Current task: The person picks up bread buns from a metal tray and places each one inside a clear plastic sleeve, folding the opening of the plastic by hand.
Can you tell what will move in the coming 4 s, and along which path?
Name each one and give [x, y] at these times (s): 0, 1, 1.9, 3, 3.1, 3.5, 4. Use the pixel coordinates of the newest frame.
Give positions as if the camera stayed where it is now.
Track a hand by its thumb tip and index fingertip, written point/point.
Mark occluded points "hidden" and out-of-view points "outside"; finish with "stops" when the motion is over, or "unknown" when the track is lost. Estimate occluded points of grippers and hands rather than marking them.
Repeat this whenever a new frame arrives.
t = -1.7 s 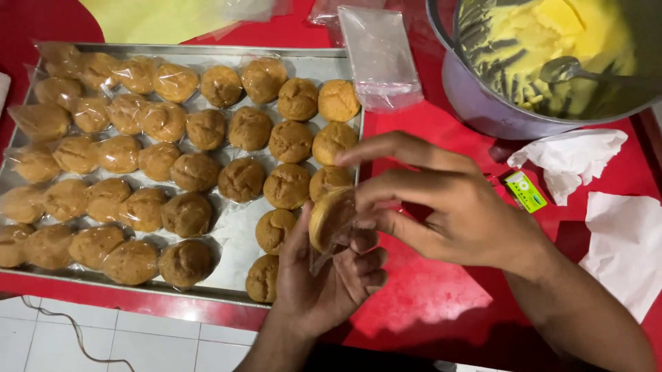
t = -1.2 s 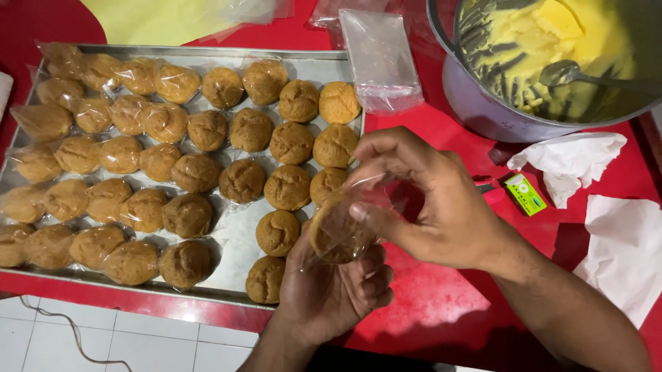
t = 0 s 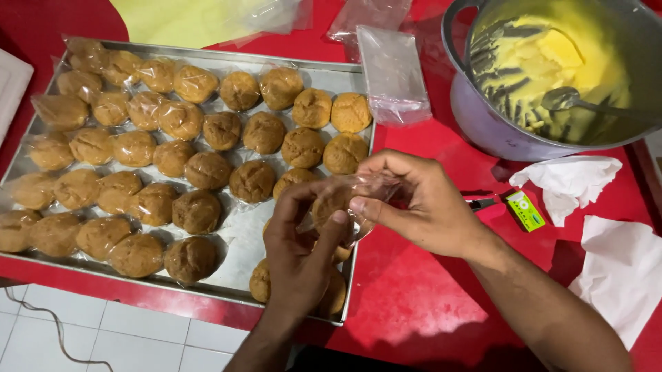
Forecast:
bread bun in clear plastic sleeve: [337, 212] [344, 222] [345, 223] [334, 220] stops
left hand: [340, 210]/[329, 191] [327, 201]/[328, 203] [331, 193]/[334, 189] [317, 190]/[316, 190] [323, 190]/[321, 189] [325, 188]/[323, 186] [325, 194]/[327, 195]
right hand: [351, 207]/[353, 192] [350, 202]/[354, 202] [348, 204]/[351, 197] [382, 169]/[372, 166] [373, 183]/[367, 171] [366, 190]/[361, 158] [355, 198]/[353, 175]

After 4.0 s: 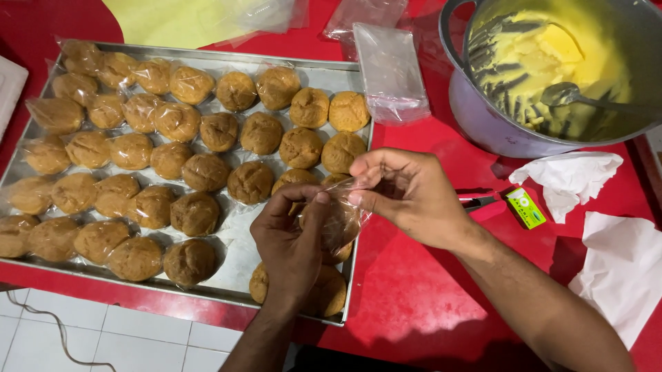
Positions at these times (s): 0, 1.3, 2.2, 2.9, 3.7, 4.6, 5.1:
bread bun in clear plastic sleeve: [333, 220] [332, 225] [328, 214] [341, 223] [315, 194] [322, 208] [322, 207]
left hand: [320, 194]/[322, 195] [312, 190]/[304, 191] [312, 193]/[293, 185] [272, 251]/[330, 202] [295, 215]/[291, 173] [328, 238]/[290, 206] [326, 238]/[299, 192]
right hand: [351, 198]/[349, 175] [350, 202]/[344, 194] [332, 216]/[334, 167] [349, 236]/[363, 187] [373, 225]/[342, 191] [355, 199]/[353, 152] [353, 205]/[343, 184]

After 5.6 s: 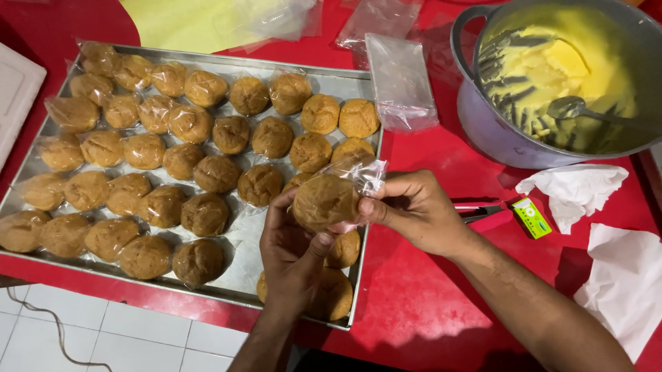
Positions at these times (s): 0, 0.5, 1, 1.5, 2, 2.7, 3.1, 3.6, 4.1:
bread bun in clear plastic sleeve: [326, 203] [326, 203] [324, 200] [312, 202] [327, 220] [336, 226] [330, 226] [339, 229] [329, 223]
left hand: [328, 232]/[306, 193] [331, 234]/[304, 195] [332, 226]/[300, 191] [325, 228]/[282, 200] [336, 243]/[299, 224] [360, 249]/[331, 200] [357, 239]/[325, 203] [365, 243]/[331, 205] [348, 248]/[328, 200]
right hand: [359, 208]/[351, 212] [360, 202]/[357, 199] [359, 204]/[352, 194] [373, 188]/[369, 172] [364, 204]/[353, 179] [358, 207]/[369, 162] [376, 186]/[380, 168] [361, 208]/[360, 189] [365, 219]/[354, 203]

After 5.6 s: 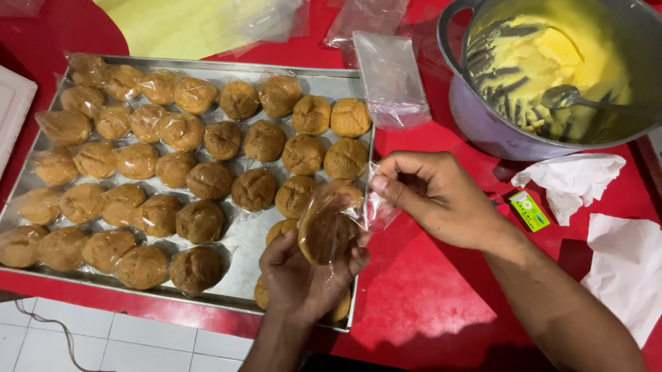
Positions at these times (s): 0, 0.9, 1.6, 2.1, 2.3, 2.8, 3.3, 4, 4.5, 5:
bread bun in clear plastic sleeve: [326, 235] [321, 233] [311, 240] [309, 242] [308, 241] [335, 244] [339, 238] [348, 232] stops
left hand: [297, 231]/[345, 198] [297, 211]/[338, 203] [279, 219]/[317, 193] [271, 223]/[315, 205] [270, 222]/[313, 205] [330, 252]/[334, 215] [307, 223]/[353, 211] [320, 243]/[323, 205] [328, 210]/[325, 217] [324, 209]/[321, 214]
right hand: [373, 182]/[381, 201] [374, 224]/[376, 188] [363, 198]/[376, 197] [358, 202]/[364, 209] [359, 200]/[358, 204] [383, 191]/[375, 185] [347, 243]/[345, 181] [353, 209]/[360, 194] [355, 199]/[347, 194] [363, 188]/[366, 183]

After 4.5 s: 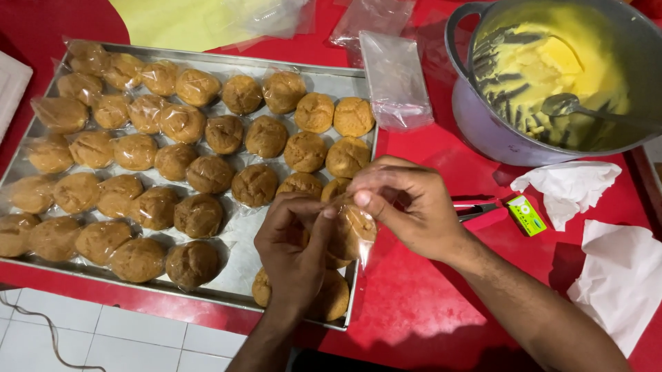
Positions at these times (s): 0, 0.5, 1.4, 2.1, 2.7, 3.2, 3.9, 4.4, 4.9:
bread bun in clear plastic sleeve: [349, 231] [351, 233] [347, 237] [364, 240] [353, 241] [349, 240] [354, 246] [357, 235] [360, 232]
left hand: [330, 206]/[327, 213] [326, 205]/[323, 210] [319, 204]/[319, 210] [348, 211]/[345, 195] [332, 202]/[334, 198] [341, 205]/[346, 203] [351, 222]/[355, 215] [353, 220]/[357, 213] [353, 216]/[358, 211]
right hand: [358, 195]/[350, 191] [366, 185]/[369, 180] [359, 200]/[367, 199] [370, 186]/[378, 186] [364, 219]/[358, 224] [342, 247]/[339, 243] [353, 240]/[371, 228] [342, 250]/[330, 212] [362, 254]/[333, 202]

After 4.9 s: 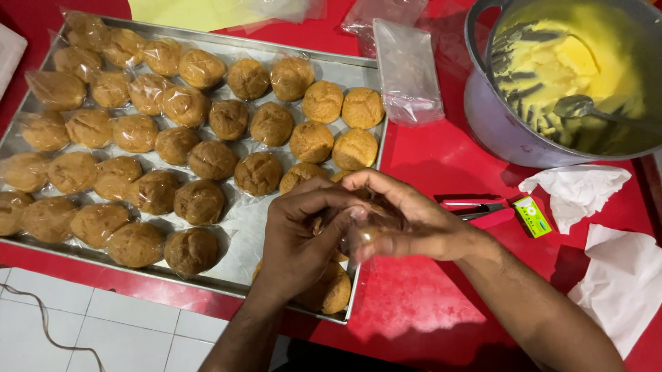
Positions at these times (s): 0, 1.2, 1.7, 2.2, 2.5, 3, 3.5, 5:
bread bun in clear plastic sleeve: [367, 227] [365, 219] [360, 231] [360, 229] [358, 226] [362, 225] [363, 228] [358, 237]
left hand: [361, 210]/[366, 205] [345, 197]/[345, 187] [344, 197]/[347, 189] [346, 208]/[333, 184] [342, 205]/[331, 199] [345, 205]/[355, 205] [347, 222]/[354, 212] [348, 221]/[336, 217]
right hand: [370, 250]/[340, 195] [344, 238]/[338, 203] [353, 196]/[333, 198] [350, 203]/[340, 189] [349, 201]/[342, 188] [358, 194]/[349, 184] [355, 197]/[347, 190] [351, 200]/[338, 198]

